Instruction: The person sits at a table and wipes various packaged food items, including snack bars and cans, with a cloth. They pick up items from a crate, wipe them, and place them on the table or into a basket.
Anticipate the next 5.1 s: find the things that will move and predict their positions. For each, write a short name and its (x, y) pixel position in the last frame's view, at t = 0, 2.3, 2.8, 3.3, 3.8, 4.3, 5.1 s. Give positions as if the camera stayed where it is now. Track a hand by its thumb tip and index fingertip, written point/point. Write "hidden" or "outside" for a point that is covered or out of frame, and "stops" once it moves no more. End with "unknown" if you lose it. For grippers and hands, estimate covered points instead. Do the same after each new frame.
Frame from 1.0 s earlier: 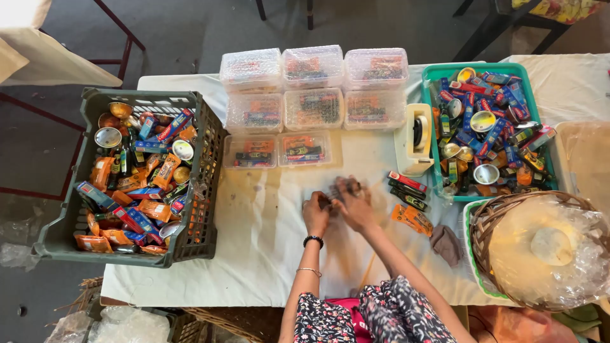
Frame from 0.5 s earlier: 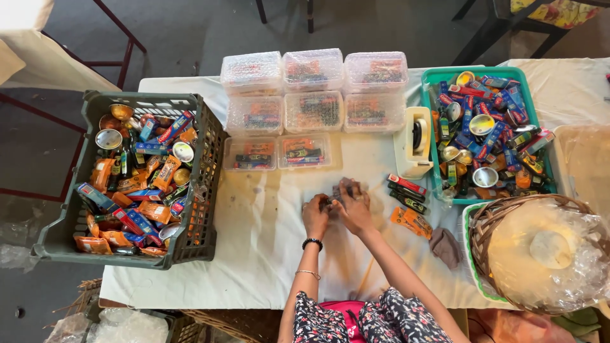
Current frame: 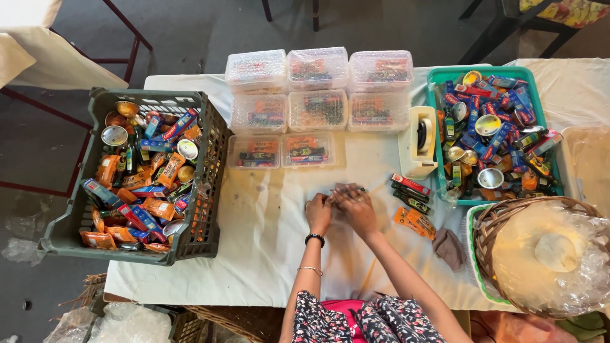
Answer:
small brown wiping cloth: (345, 193) (347, 197) (346, 199) (343, 197) (351, 200) (358, 208) (385, 245)
black and green mini pack: (329, 201) hidden hidden (332, 202) (334, 203) (342, 206) (401, 205)
right hand: (340, 205)/(337, 190) (345, 198)/(341, 195) (346, 207)/(339, 201) (341, 201)/(334, 194) (354, 206)/(345, 202) (362, 212)/(360, 213) (381, 256)/(376, 246)

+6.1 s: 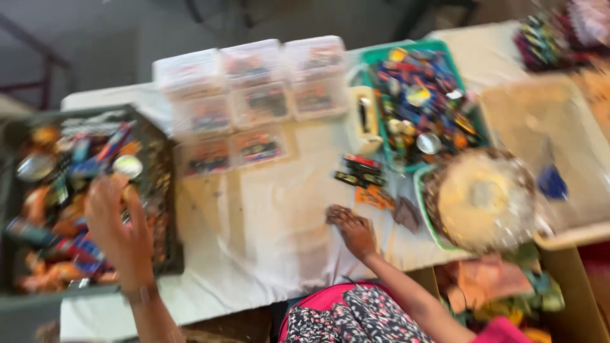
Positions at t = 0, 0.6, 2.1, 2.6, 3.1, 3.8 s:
small brown wiping cloth: (335, 214) (335, 212) hidden hidden (364, 210) (345, 209)
red and blue mini box: (114, 143) (114, 143) (114, 143) (94, 99) (200, 191) (200, 191)
blue mini box: (88, 169) (88, 169) (90, 143) (45, 120) (182, 188) (182, 188)
orange snack packet: (120, 172) (120, 172) hidden hidden hidden (95, 143)
left hand: (146, 197)/(133, 184) (153, 181)/(127, 165) (122, 132)/(115, 127) (90, 117)/(85, 112) (220, 172)/(213, 156) (101, 154)/(92, 155)

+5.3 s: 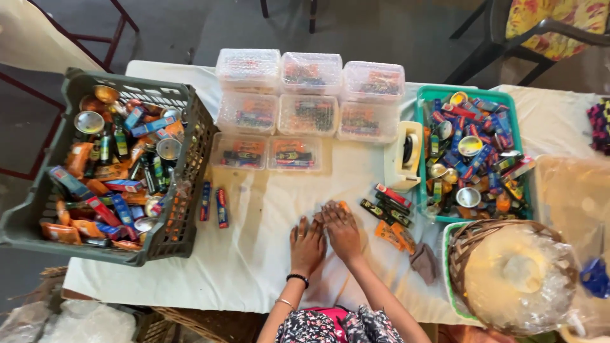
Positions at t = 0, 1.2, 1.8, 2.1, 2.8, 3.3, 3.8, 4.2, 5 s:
small brown wiping cloth: (327, 213) (338, 211) (326, 211) (328, 212) (336, 210) (350, 221) (329, 221) (330, 226) (330, 226)
orange snack packet: (342, 207) (320, 221) (345, 209) (346, 209) (323, 220) (330, 223) (323, 233) hidden hidden
right hand: (328, 225)/(324, 208) (347, 223)/(338, 214) (323, 228)/(317, 209) (325, 226)/(318, 208) (334, 225)/(332, 205) (345, 226)/(342, 213) (333, 235)/(324, 217) (336, 237)/(330, 220) (337, 238)/(330, 220)

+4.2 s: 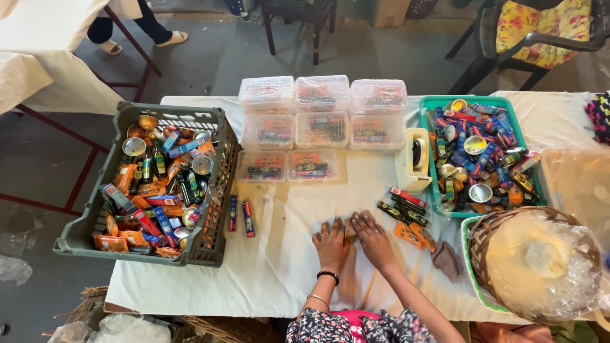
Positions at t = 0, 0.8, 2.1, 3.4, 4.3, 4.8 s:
small brown wiping cloth: (354, 225) (354, 226) (352, 227) (342, 217) (355, 221) (342, 217)
left hand: (346, 237)/(343, 227) (347, 238)/(343, 228) (345, 238)/(341, 228) (336, 218)/(340, 219) (337, 217)/(338, 218) (332, 220)/(337, 220)
right hand: (360, 235)/(353, 219) (361, 236)/(353, 219) (359, 236)/(352, 220) (351, 228)/(340, 215) (365, 223)/(356, 219) (353, 224)/(342, 210)

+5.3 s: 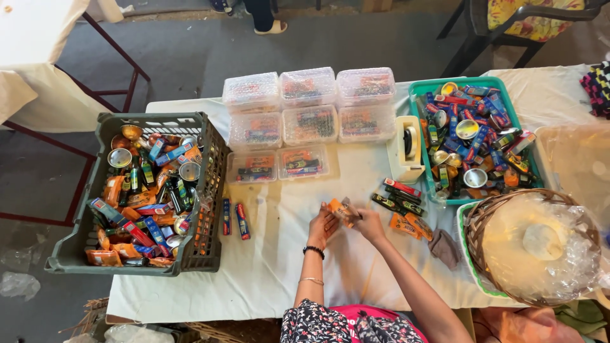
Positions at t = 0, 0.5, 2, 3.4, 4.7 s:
small brown wiping cloth: (350, 210) (348, 200) (336, 221) (335, 212) (358, 204)
orange snack packet: (341, 212) (334, 225) hidden hidden (347, 215)
left hand: (323, 205)/(332, 212) (322, 211)/(328, 213) (325, 213)/(330, 214) (331, 204)/(337, 205) (337, 203)/(340, 204)
right hand: (349, 219)/(348, 215) (349, 209)/(348, 204) (341, 223)/(337, 210) (338, 226)/(336, 208) (356, 206)/(357, 177)

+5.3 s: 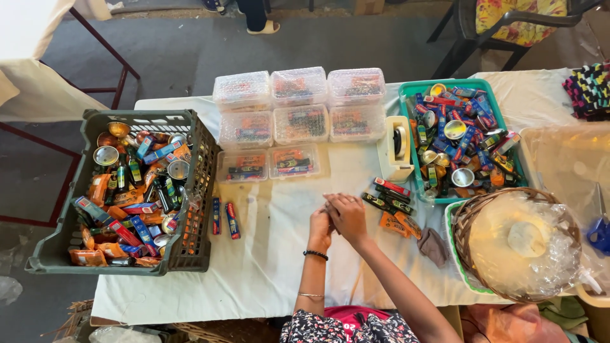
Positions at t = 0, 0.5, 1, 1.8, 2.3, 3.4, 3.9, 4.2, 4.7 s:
small brown wiping cloth: (333, 205) (347, 207) (362, 223) (356, 215) (356, 205) (336, 216) (344, 217) (358, 201) (334, 201)
orange snack packet: (339, 212) (341, 210) (355, 212) (320, 206) (340, 223) hidden (333, 208) (336, 218) hidden
left hand: (330, 205)/(335, 205) (340, 203)/(340, 202) (349, 200)/(351, 199) (314, 196)/(314, 197) (330, 206)/(335, 210) (330, 206)/(336, 204) (328, 196)/(333, 199) (326, 201)/(331, 205) (318, 201)/(324, 200)
right hand: (333, 203)/(329, 196) (350, 199)/(344, 209) (369, 209)/(359, 213) (352, 208)/(354, 203) (344, 205)/(351, 202) (332, 200)/(331, 194) (353, 199)/(348, 202) (352, 200)/(356, 193) (326, 213)/(326, 204)

